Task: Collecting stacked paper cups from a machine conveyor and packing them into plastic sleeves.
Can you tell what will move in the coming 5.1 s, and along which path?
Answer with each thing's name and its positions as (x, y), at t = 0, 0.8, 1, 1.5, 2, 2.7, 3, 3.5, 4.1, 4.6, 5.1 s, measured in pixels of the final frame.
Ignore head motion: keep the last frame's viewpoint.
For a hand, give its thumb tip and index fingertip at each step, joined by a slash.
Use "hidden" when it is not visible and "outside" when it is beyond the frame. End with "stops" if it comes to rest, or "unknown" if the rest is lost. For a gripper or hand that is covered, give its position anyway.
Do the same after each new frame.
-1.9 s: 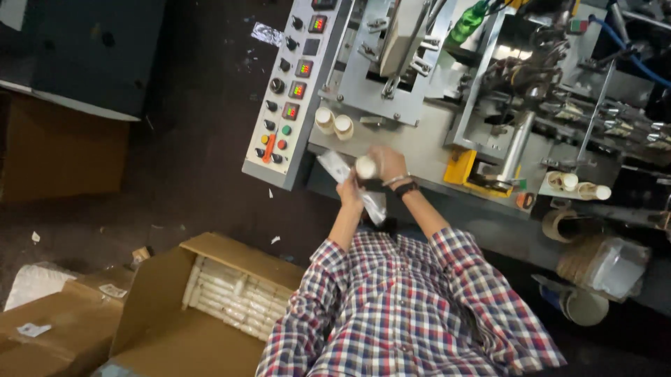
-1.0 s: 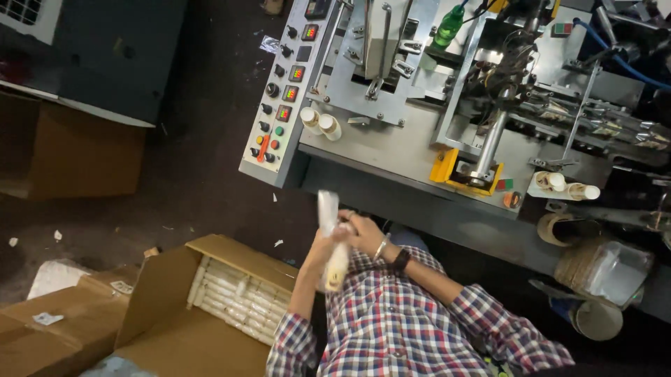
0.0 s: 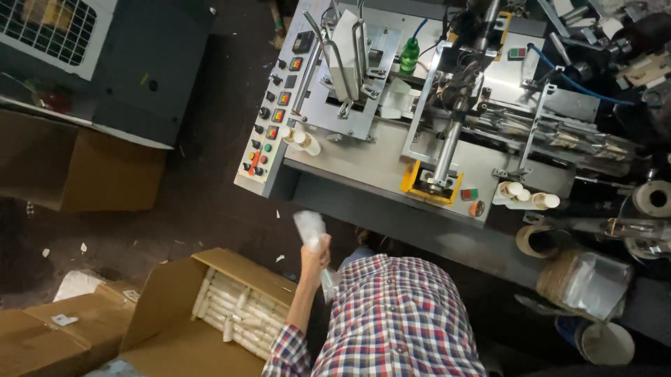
bundle of clear plastic sleeves: (315, 243) (334, 196) (298, 183) (308, 218) (279, 199) (276, 194) (289, 194) (266, 193) (268, 186) (285, 183) (293, 187)
paper cup stack: hidden (381, 220) (345, 214) (317, 198) (307, 165) (305, 139) stops
paper cup stack: hidden hidden hidden hidden hidden (259, 187) (274, 190) (249, 186) (252, 184) (280, 187) (317, 182)
left hand: (327, 238)/(329, 243) (352, 210)/(367, 174) (312, 183)/(324, 169) (310, 242)/(325, 213) (286, 214)/(296, 193) (285, 205)/(292, 198) (294, 207)/(304, 200) (275, 204)/(286, 197) (276, 196)/(292, 185) (291, 194)/(309, 192) (300, 191)/(316, 201)
right hand: (613, 282)/(609, 267) (401, 258)/(412, 227) (375, 251)/(377, 217) (345, 177)/(354, 166) (317, 175)/(333, 160) (326, 165)/(347, 152) (335, 169)/(345, 156) (321, 163)/(344, 140) (322, 152)/(337, 131) (315, 189)/(329, 171) (316, 198)/(327, 192)

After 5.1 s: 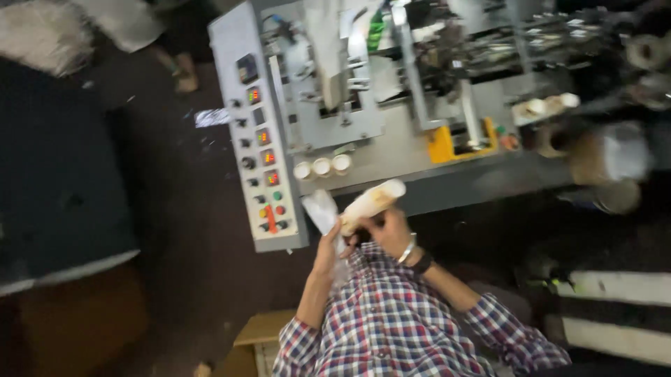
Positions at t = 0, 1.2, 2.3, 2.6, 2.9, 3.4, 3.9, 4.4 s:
bundle of clear plastic sleeves: (325, 218) (314, 220) (312, 218) (308, 222) (341, 211) (383, 215) (403, 203) (416, 220)
paper cup stack: (371, 205) (364, 165) (360, 167) (356, 163) (351, 167) stops
short paper cup stack: hidden (340, 214) (340, 216) (338, 219) (377, 217) (565, 117) hidden hidden
left hand: (334, 219)/(353, 222) (326, 216)/(340, 208) (328, 217)/(334, 209) (325, 222)/(329, 213) (362, 220)/(360, 207) (381, 212)/(400, 215) (413, 204)/(415, 206) (430, 215)/(431, 212)
right hand: (360, 220)/(365, 209) (373, 168)/(385, 149) (372, 171)/(390, 147) (356, 170)/(372, 142) (368, 228)/(375, 198) (550, 113)/(572, 105) (498, 147)/(520, 129) (437, 185)/(431, 185)

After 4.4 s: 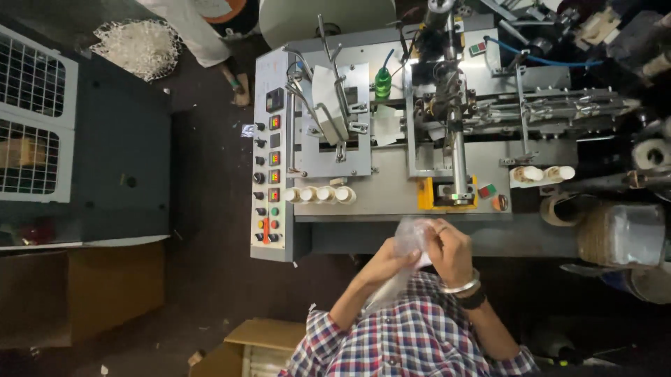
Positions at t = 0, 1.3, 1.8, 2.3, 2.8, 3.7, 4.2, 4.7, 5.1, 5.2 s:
bundle of clear plastic sleeves: (404, 257) (344, 272) (344, 236) (346, 254) (310, 279) (322, 254) (346, 241) (305, 252) (326, 243) (332, 243)
paper cup stack: (345, 195) (345, 195) (337, 211) (330, 282) (308, 322) hidden hidden hidden hidden hidden
clear plastic sleeve: hidden (369, 265) (381, 234) (344, 282) (330, 317) hidden hidden hidden hidden hidden
clear plastic sleeve: hidden hidden hidden hidden hidden (345, 246) (374, 229) (356, 232) (367, 274) (374, 272)
left hand: (418, 254)/(421, 252) (374, 276)/(375, 262) (350, 215)/(352, 212) (358, 249)/(364, 252) (322, 283)/(332, 282) (336, 253)/(340, 258) (359, 240)/(363, 235) (319, 238)/(321, 236) (336, 232)/(341, 231) (340, 237)/(342, 231)
right hand: (427, 226)/(421, 225) (370, 276)/(369, 277) (347, 209)/(355, 193) (357, 246)/(357, 265) (322, 271)/(319, 262) (351, 240)/(353, 247) (386, 208)/(386, 210) (395, 212)/(395, 211) (355, 238)/(349, 224) (354, 245)/(352, 245)

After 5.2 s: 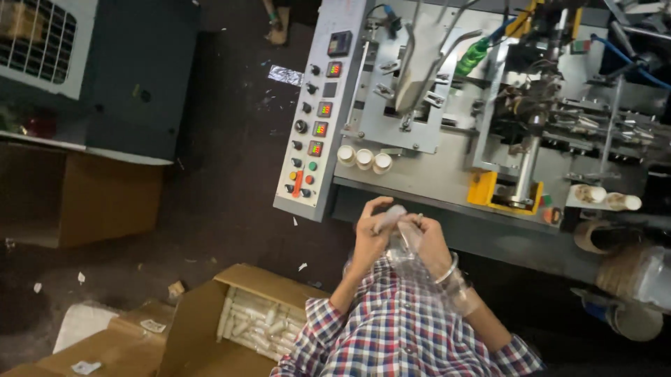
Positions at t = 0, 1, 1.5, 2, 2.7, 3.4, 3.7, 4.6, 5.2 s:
bundle of clear plastic sleeves: (386, 222) (367, 235) (369, 217) (361, 217) (295, 292) (366, 246) (381, 244) (390, 237) (405, 236)
paper cup stack: (382, 163) (382, 163) (387, 197) (352, 290) hidden hidden hidden hidden hidden
clear plastic sleeve: (421, 262) (401, 275) (401, 184) (354, 287) hidden hidden hidden hidden hidden
paper cup stack: (624, 201) (624, 201) (624, 201) (624, 201) (624, 201) (648, 216) (649, 212) (546, 252) (498, 244)
left hand: (397, 218)/(399, 213) (391, 246)/(390, 248) (375, 199)/(376, 199) (375, 235)/(377, 233) (318, 290)/(311, 274) (382, 239)/(384, 237) (392, 241)/(393, 239) (404, 239)/(405, 240) (422, 241)/(422, 239)
right hand: (402, 228)/(398, 226) (403, 255)/(398, 254) (399, 191)/(405, 189) (368, 258)/(365, 269) (449, 240)/(445, 231) (629, 208)/(655, 216) (624, 203)/(649, 210) (534, 240)/(549, 243) (471, 241)/(482, 232)

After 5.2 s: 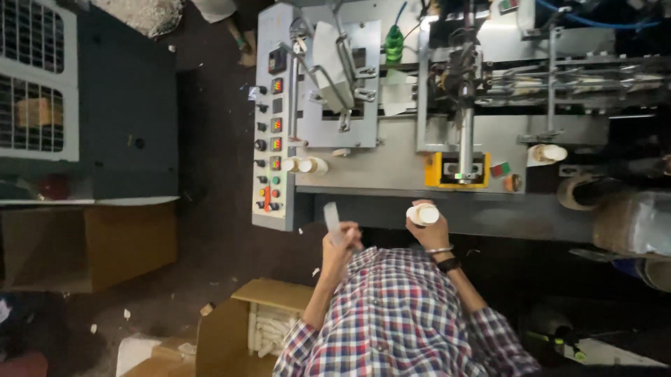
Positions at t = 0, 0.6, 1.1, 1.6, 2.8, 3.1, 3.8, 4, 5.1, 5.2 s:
bundle of clear plastic sleeves: (334, 230) (309, 256) (280, 259) (313, 257) (274, 249) (284, 242) (286, 236) (296, 227) (331, 213) (333, 216)
paper cup stack: (423, 215) (362, 252) (329, 272) (321, 264) (337, 179) (330, 180) (338, 178) (318, 166) stops
paper cup stack: hidden hidden hidden hidden (274, 251) (283, 246) (289, 237) (300, 235) (577, 134) (571, 135)
left hand: (350, 231)/(354, 228) (337, 269)/(345, 228) (290, 274)/(321, 238) (320, 266)/(331, 240) (292, 255)/(292, 239) (303, 248)/(305, 232) (300, 235)/(313, 221) (306, 230)/(323, 222) (342, 216)/(351, 216) (343, 217)/(352, 217)
right hand: (406, 216)/(415, 204) (368, 270)/(375, 245) (329, 317)/(339, 287) (337, 222)/(325, 201) (334, 187)/(347, 173) (335, 207)/(342, 188) (338, 187)/(353, 161) (346, 203)/(356, 181) (554, 128)/(588, 130) (538, 130)/(574, 133)

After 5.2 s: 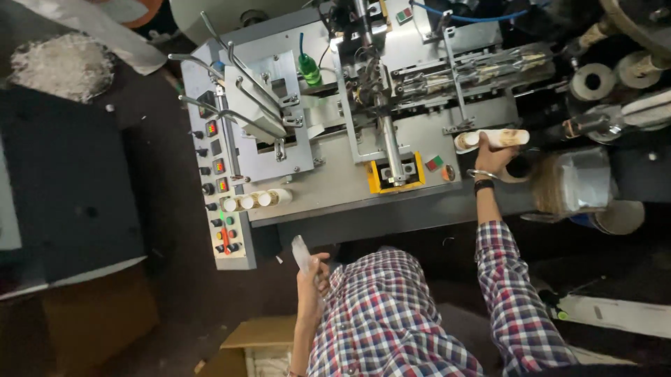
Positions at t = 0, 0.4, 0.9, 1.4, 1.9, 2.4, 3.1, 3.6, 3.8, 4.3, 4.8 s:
bundle of clear plastic sleeves: (305, 260) (302, 259) (296, 260) (294, 270) (284, 281) (299, 294) (269, 309) (313, 277) (301, 289) (269, 319) (286, 273)
paper cup stack: (504, 138) (504, 151) (473, 204) (408, 227) (289, 288) (272, 293) (304, 219) (200, 317) stops
paper cup stack: hidden hidden hidden hidden hidden hidden (285, 304) (333, 270) (317, 277) (305, 288) (347, 197)
left hand: (315, 259)/(324, 256) (313, 257)/(322, 256) (308, 261)/(315, 257) (304, 271)/(313, 269) (287, 290)/(309, 270) (308, 307)/(310, 272) (279, 314)/(280, 286) (317, 282)/(330, 270) (303, 288)/(319, 273) (278, 316)/(289, 299) (299, 271)/(311, 262)
right hand: (478, 133)/(509, 131) (483, 143)/(514, 145) (466, 204)/(491, 193) (390, 226)/(395, 217) (341, 245)/(332, 235) (317, 260)/(318, 253) (324, 216)/(329, 197) (317, 290)/(336, 258) (298, 311)/(303, 278) (283, 314)/(287, 285) (339, 204)/(352, 185)

